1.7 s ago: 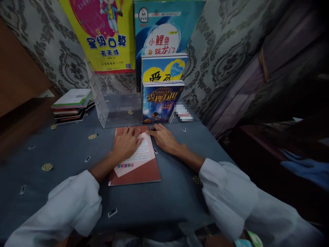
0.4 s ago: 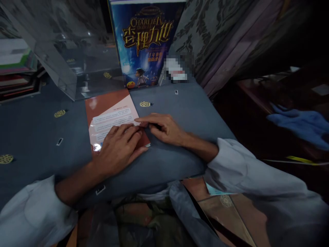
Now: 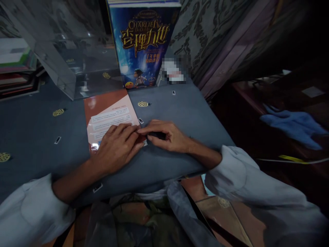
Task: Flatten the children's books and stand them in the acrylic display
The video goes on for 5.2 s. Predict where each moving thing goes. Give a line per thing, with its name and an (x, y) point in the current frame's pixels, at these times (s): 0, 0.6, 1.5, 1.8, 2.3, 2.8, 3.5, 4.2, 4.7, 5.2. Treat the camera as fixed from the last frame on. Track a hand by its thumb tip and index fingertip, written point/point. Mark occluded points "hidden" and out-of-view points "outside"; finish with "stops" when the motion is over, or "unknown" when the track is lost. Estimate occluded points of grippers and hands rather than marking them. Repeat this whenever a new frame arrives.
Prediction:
left hand: (142, 142)/(140, 135) (142, 143)/(141, 132) (107, 114)/(105, 105) (97, 109)/(94, 103) (95, 109)/(94, 102) (96, 109)/(96, 102) (96, 107)/(97, 101) (124, 110)/(124, 97) stops
right hand: (148, 136)/(137, 133) (146, 139)/(142, 141) (143, 144)/(141, 144) (138, 136)/(138, 139) (100, 112)/(97, 101) (123, 105)/(120, 95) (125, 105)/(122, 95) (124, 104)/(121, 94) (129, 115)/(123, 105) (142, 155)/(131, 140)

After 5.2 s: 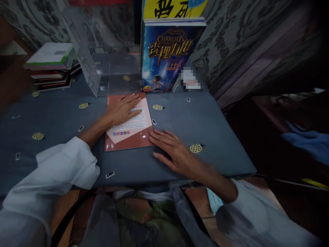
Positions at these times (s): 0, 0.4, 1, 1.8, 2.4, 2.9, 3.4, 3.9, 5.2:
left hand: (140, 110)/(141, 99) (140, 111)/(142, 103) (145, 139)/(154, 131) (132, 162)/(140, 149) (109, 162)/(114, 151) (106, 164)/(113, 156) (105, 161)/(113, 154) (105, 160)/(113, 152) (131, 125)/(136, 109)
right hand: (153, 153)/(144, 137) (156, 155)/(144, 145) (157, 153)/(146, 146) (158, 153)/(147, 146) (152, 156)/(142, 150) (109, 179)/(97, 150) (108, 139)/(101, 124) (111, 111)/(105, 100) (146, 101)/(139, 95)

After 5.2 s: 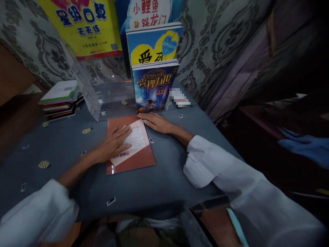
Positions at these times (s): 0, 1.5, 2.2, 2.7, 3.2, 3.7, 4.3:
smartphone with lit screen: (179, 98) (179, 98) (179, 98) (179, 98) (182, 97) (181, 99) (184, 132)
left hand: (130, 146)/(133, 130) (142, 144)/(148, 127) (139, 147)/(147, 131) (137, 148)/(145, 134) (142, 147)/(149, 129) (146, 143)/(153, 124) (145, 143)/(153, 125)
right hand: (143, 121)/(136, 116) (142, 125)/(140, 118) (142, 127)/(140, 118) (142, 127)/(140, 118) (189, 93)/(192, 92) (182, 104)/(193, 87) (180, 141)/(193, 121)

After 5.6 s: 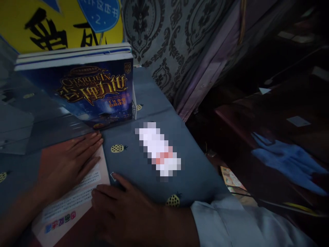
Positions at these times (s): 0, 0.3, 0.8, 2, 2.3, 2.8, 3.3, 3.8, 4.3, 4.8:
left hand: (99, 160)/(106, 138) (97, 179)/(107, 157) (92, 200)/(108, 180) outside/(113, 237) outside/(90, 232) (56, 202)/(52, 174) (55, 180)/(54, 154) (56, 179)/(55, 153) (56, 179)/(55, 152) (54, 180)/(53, 158)
right hand: (91, 239)/(93, 210) (91, 237)/(95, 209) outside/(85, 223) outside/(91, 211) outside/(90, 211) outside/(90, 213) (78, 229)/(77, 188) (78, 172)/(89, 142) (84, 201)/(92, 162) (82, 225)/(92, 176)

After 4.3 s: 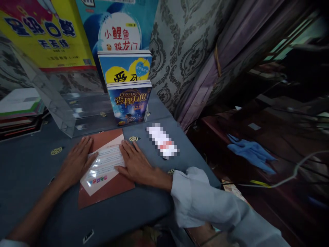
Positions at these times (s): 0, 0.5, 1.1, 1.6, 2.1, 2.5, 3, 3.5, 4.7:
reddish-brown book with pale pink panel: (105, 165) (105, 165) (105, 165) (105, 165) (105, 165) (105, 165) (106, 172) (98, 152) outside
left hand: (95, 153)/(92, 138) (94, 153)/(90, 142) (92, 155)/(89, 144) (92, 155)/(90, 144) (93, 156)/(90, 143) (92, 155)/(90, 144) (85, 154)/(83, 147) (73, 153)/(69, 144) outside
right hand: (114, 168)/(118, 145) (113, 182)/(119, 154) (125, 161)/(126, 145) (137, 147)/(137, 135) (139, 140)/(141, 129) (114, 164)/(119, 143) (116, 170)/(121, 141) (121, 150)/(120, 146) outside

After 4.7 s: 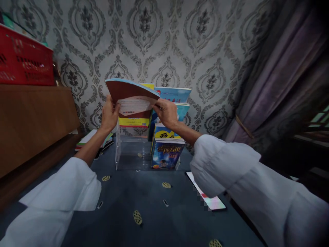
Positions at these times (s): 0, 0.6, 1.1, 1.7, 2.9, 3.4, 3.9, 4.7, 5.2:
reddish-brown book with pale pink panel: (134, 104) (133, 104) (136, 109) (132, 114) (134, 123) stops
left hand: (121, 102)/(118, 96) (120, 105)/(117, 100) (121, 111)/(119, 106) (118, 115)/(118, 110) (119, 121)/(119, 118) (119, 121)/(119, 120) (119, 123)/(119, 122) (102, 144)/(98, 138) (102, 151)/(99, 142)
right hand: (153, 105)/(151, 108) (151, 108)/(152, 111) (151, 113)/(152, 114) (148, 115)/(149, 116) (154, 120)/(150, 109) (151, 126)/(147, 114) (150, 130)/(146, 119) (144, 178)/(135, 168) (142, 198)/(136, 188)

